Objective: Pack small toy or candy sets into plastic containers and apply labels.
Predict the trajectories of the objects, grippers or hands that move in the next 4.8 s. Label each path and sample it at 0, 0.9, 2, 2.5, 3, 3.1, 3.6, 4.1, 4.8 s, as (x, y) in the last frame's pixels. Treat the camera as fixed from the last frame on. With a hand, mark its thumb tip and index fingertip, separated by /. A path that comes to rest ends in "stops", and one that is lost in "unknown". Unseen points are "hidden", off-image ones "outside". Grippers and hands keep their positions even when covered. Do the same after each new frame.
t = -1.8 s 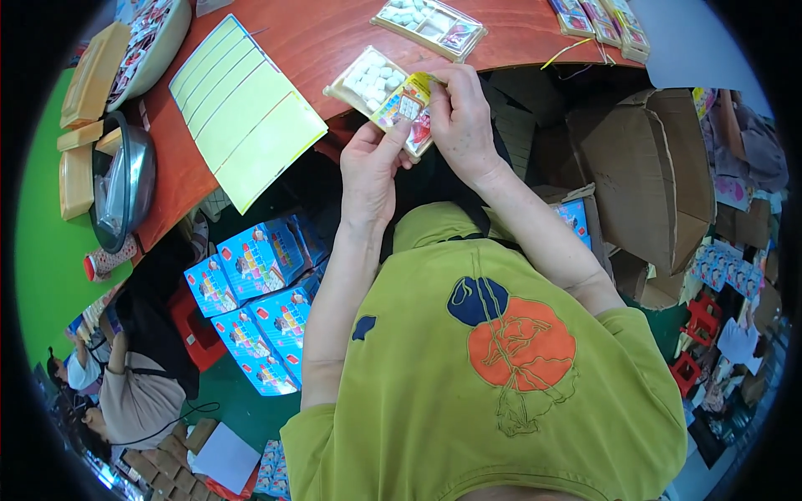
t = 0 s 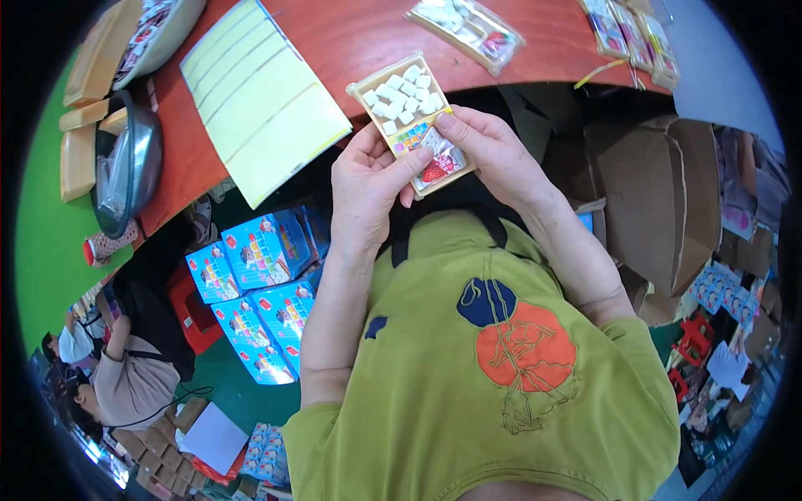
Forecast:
candy tray with yellow label: (411, 125) (363, 48) (417, 20) (417, 20) (396, 23) (399, 22) (344, 34) (309, 49) (297, 49)
pale yellow backing sheet: (261, 100) (263, 109) (554, 173) (557, 137) (542, 142) stops
beige candy tray: (466, 28) (466, 28) (466, 28) (466, 28) (466, 28) (466, 28) (543, 8) (439, 36) (438, 38)
left hand: (427, 149)/(412, 124) (262, 182)/(235, 184) (459, 130)/(466, 136) (514, 137)/(520, 126) (477, 39)/(463, 5) (474, 34)/(460, 3) (377, 77)/(402, 59) (350, 88)/(362, 66) (457, 82)/(444, 56)
right hand: (440, 120)/(415, 128) (333, 104)/(317, 62) (567, 176)/(562, 168) (549, 164)/(547, 147) (576, 101)/(567, 89) (574, 46)/(568, 13) (543, 25)/outside (436, 43)/(456, 11) outside

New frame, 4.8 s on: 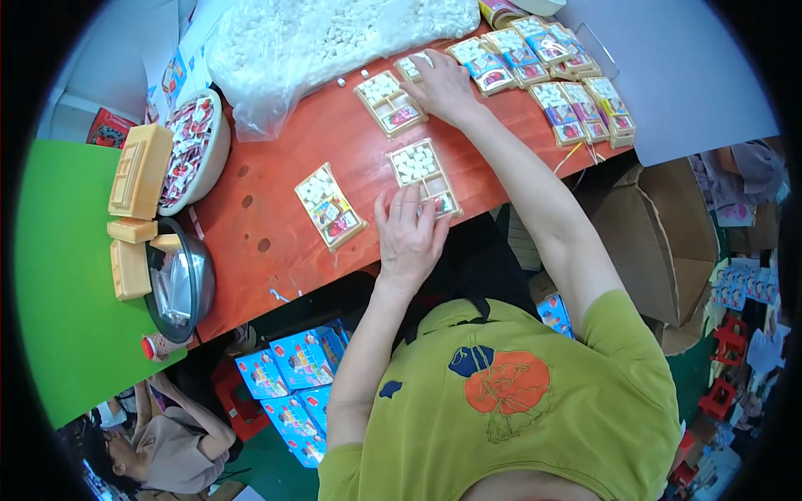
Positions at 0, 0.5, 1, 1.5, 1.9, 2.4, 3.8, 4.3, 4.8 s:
beige candy tray: (390, 103) (374, 106) (345, 116) (375, 129) stops
beige candy tray: (420, 75) (428, 91) (455, 102) stops
white plastic bowl: (539, 4) (539, 4) (539, 4) outside outside outside outside outside (541, 1)
left hand: (444, 216)/(430, 198) (401, 116)/(397, 105) (391, 133)/(387, 117) (465, 18)/(465, 26) (501, 5)/(469, 3) outside/(466, 7) outside (486, 10)/outside outside
right hand: (407, 80)/(413, 56) (419, 99)/(421, 79) (452, 61)/(453, 52) (533, 4)/outside outside outside (556, 20)/(559, 16) (558, 27)/(560, 23) (534, 34)/(538, 28)

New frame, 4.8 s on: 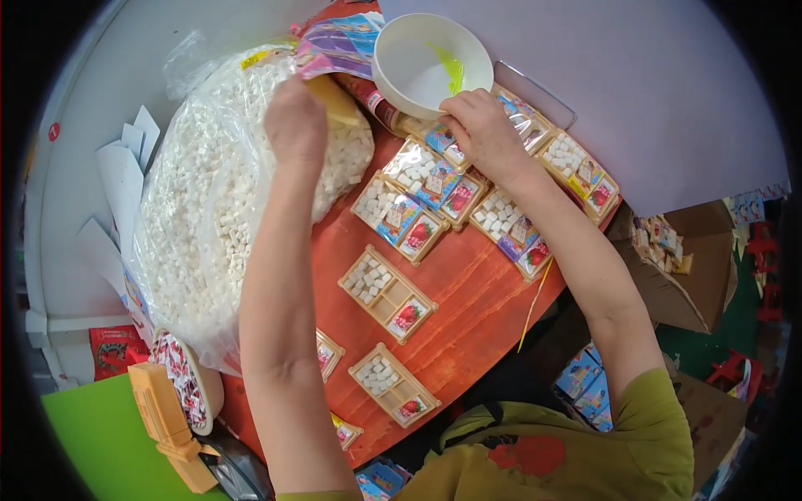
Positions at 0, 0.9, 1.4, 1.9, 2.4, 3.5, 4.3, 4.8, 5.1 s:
white plastic bowl: (432, 65) (415, 58) (415, 58) (415, 58) (415, 58) hidden hidden hidden hidden
multicoloured label sheet: (341, 48) (232, 315) outside (509, 428) (622, 370) (554, 378) (565, 394) (569, 409) (569, 410)
left hand: (303, 90)/(302, 85) (169, 429)/(152, 418) outside outside (548, 446)/(556, 431) (484, 420)/(489, 397) (482, 450)/(471, 427) (504, 464)/(496, 438) (504, 457)/(496, 428)
right hand: (446, 121)/(447, 109) (385, 167)/(368, 106) (536, 225)/(476, 197) (646, 301)/(623, 266) (716, 373)/(712, 356) (670, 361)/(658, 325) (667, 380)/(665, 364) (652, 409)/(660, 376) (654, 410)/(662, 375)

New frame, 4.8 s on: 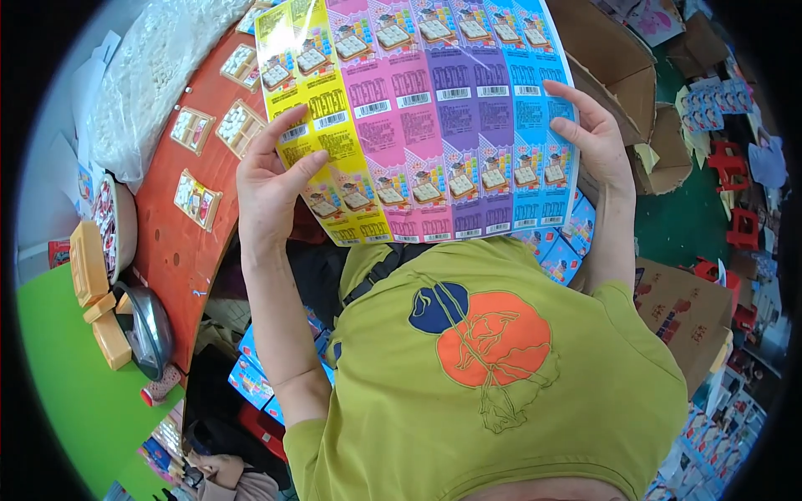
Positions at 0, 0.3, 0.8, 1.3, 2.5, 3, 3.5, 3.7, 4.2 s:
multicoloured label sheet: (420, 115) (426, 125) (437, 131) (433, 145) (443, 161) (441, 147) (399, 177) (399, 217) (364, 190)
left hand: (325, 154)/(305, 109) (321, 138)/(304, 97) (322, 137)/(308, 100) (325, 154)/(314, 112) (414, 130)/(413, 106) (417, 154)/(432, 137) (398, 228)/(407, 195) (361, 257)/(366, 235) (321, 201)/(314, 192)
right hand: (553, 122)/(544, 85) (558, 124)/(549, 85) (557, 128)/(547, 92) (546, 140)/(535, 101) (533, 120)/(521, 109) (505, 153)/(490, 97) (477, 192)/(459, 177) (476, 220)/(459, 211) (413, 161)/(386, 131)

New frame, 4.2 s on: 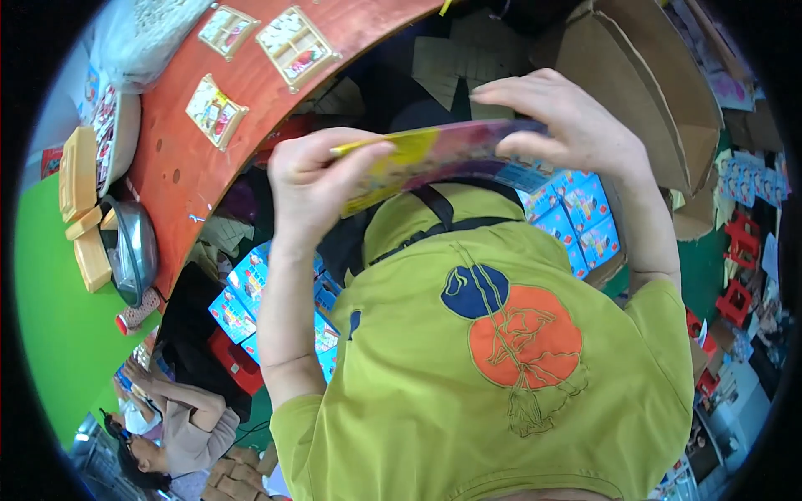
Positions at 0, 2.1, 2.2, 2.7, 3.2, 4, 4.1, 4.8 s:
multicoloured label sheet: (439, 153) (230, 190) (231, 192) (215, 201) (213, 202) (201, 185) (201, 183) (181, 171)
yellow label strip: hidden (208, 257) (208, 257) (208, 257) (205, 256) (192, 257) (187, 256) (174, 249)
left hand: (383, 150)/(377, 137) (233, 245)/(241, 228) (240, 235)/(246, 220) (251, 217)/(254, 208) (254, 212)/(255, 212) (239, 213)/(245, 208) (240, 212)/(246, 208) (202, 224)/(212, 215)
right hand: (502, 140)/(483, 96) (178, 175)/(173, 165) (178, 175)/(173, 165) (238, 207)/(231, 207) (246, 207)/(243, 203) (220, 206)/(218, 202) (211, 205)/(209, 201) (200, 216)/(204, 209)

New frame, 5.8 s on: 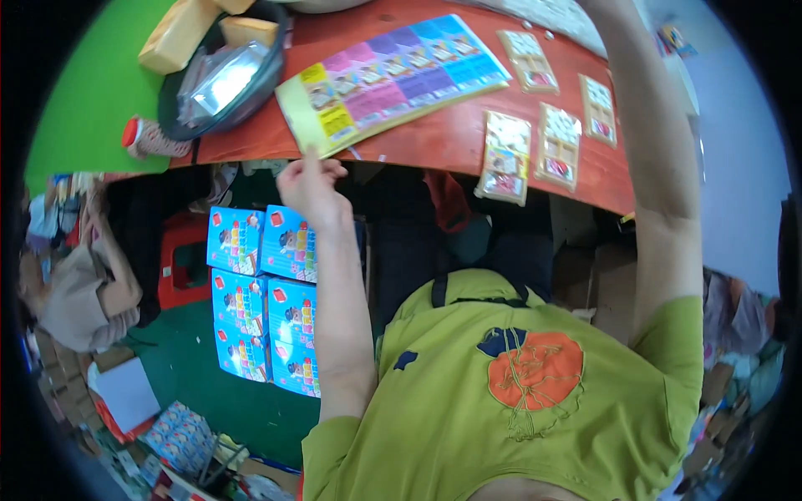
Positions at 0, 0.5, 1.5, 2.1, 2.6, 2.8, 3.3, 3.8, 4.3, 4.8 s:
beige candy tray: (558, 147) (558, 147) (558, 147) (558, 147) (558, 147) (558, 147) (558, 147) (558, 147) (562, 147) (564, 182)
yellow label strip: (377, 116) (488, 185) (513, 191) (513, 233) (597, 191) (602, 175) (592, 159) (584, 153) (575, 155) (576, 192)
left hand: (306, 145)/(302, 157) (418, 147)/(461, 141) (465, 149)/(487, 131) (491, 238)/(485, 212) (548, 165)/(546, 174) (552, 149)/(548, 162) (550, 145)/(542, 148) (545, 138)/(539, 144) (536, 143)/(525, 144) (537, 177)/(526, 180)
right hand: outside (556, 180)/(559, 171) (557, 203)/(546, 173) (546, 241)/(537, 233) (610, 210)/(602, 206) (614, 191)/(605, 193) (606, 168)/(597, 176) (593, 163)/(590, 170) (584, 162)/(589, 171) (584, 199)/(587, 208)

